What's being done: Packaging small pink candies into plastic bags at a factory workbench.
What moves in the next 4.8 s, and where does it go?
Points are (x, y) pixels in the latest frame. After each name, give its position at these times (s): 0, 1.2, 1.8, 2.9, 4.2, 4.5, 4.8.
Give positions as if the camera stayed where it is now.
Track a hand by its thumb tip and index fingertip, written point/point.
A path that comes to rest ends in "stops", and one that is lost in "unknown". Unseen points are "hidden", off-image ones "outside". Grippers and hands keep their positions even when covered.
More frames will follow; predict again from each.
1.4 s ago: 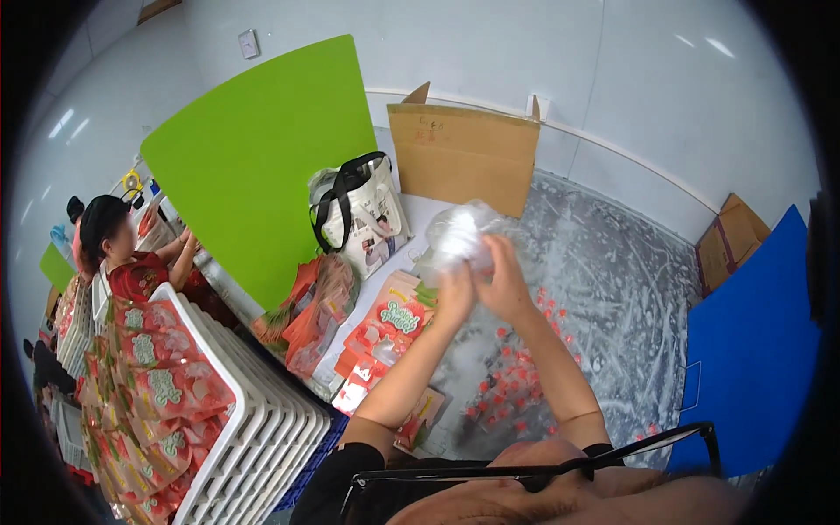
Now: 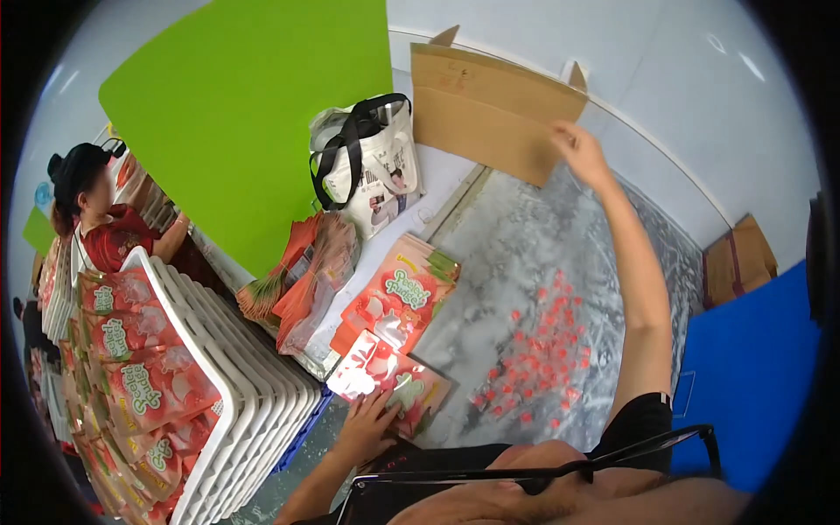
red Peeled Fudge pouch: (387, 382) (389, 396) (387, 405) (428, 452) (425, 450) (420, 445) (424, 438)
left hand: (395, 427)/(400, 402) (419, 407)/(413, 409) (422, 416)/(417, 415) (417, 454)/(429, 408) (414, 449)/(420, 403) (406, 444)/(410, 399) (409, 439)/(409, 390)
right hand: (563, 137)/(565, 123) (431, 418)/(424, 407) (410, 429)/(408, 415) (535, 342)/(537, 323) (511, 394)/(525, 374) (472, 406)/(494, 371) (465, 393)/(475, 371)

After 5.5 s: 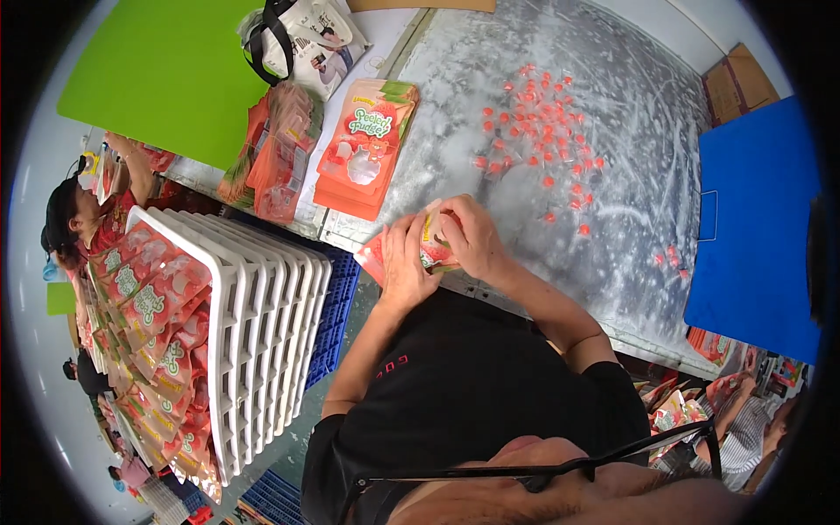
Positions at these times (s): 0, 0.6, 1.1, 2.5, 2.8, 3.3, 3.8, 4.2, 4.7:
red Peeled Fudge pouch: (417, 245) (425, 236) (411, 238) (384, 248) (387, 242) (400, 243) (430, 225) (439, 233) (438, 229)
second handful of pink candies: hidden hidden hidden (459, 186) (459, 193) (463, 204) (461, 204) hidden hidden
left hand: (438, 264)/(425, 212) (437, 256)/(412, 211) (428, 256)/(396, 217) (398, 262)/(368, 226) (401, 259)/(371, 223) (412, 254)/(380, 214) (443, 243)/(410, 202) (444, 252)/(432, 208) (445, 249)/(422, 203)
right hand: (442, 220)/(442, 210) (462, 177)/(463, 149) (449, 148)/(464, 114) (470, 143)/(471, 127) (448, 183)/(450, 151) (449, 203)/(450, 195) (448, 194)/(445, 186) (449, 227)/(442, 195) (579, 199)/(579, 183)

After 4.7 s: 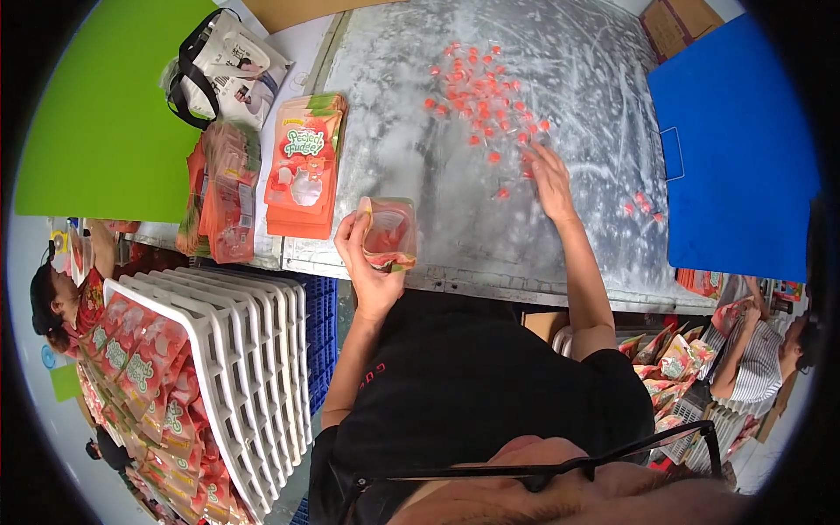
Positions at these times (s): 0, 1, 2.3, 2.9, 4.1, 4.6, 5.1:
red Peeled Fudge pouch: (388, 235) (365, 249) (392, 221) (374, 240) (375, 247) (346, 276) (292, 321)
third handful of pink candies: (526, 172) (464, 203) hidden hidden hidden hidden hidden
left hand: (401, 252)/(365, 213) (378, 265)/(343, 230) (412, 233)/(353, 209) (399, 258)/(376, 212) (355, 241)/(361, 227) (320, 278)/(322, 260) (244, 348)/(256, 318)
right hand: (530, 168)/(527, 152) (474, 217)/(475, 175) (408, 192)/(394, 184) (408, 254)/(391, 244) (384, 225)/(384, 211) (342, 253)/(331, 247) (265, 276)/(274, 277)

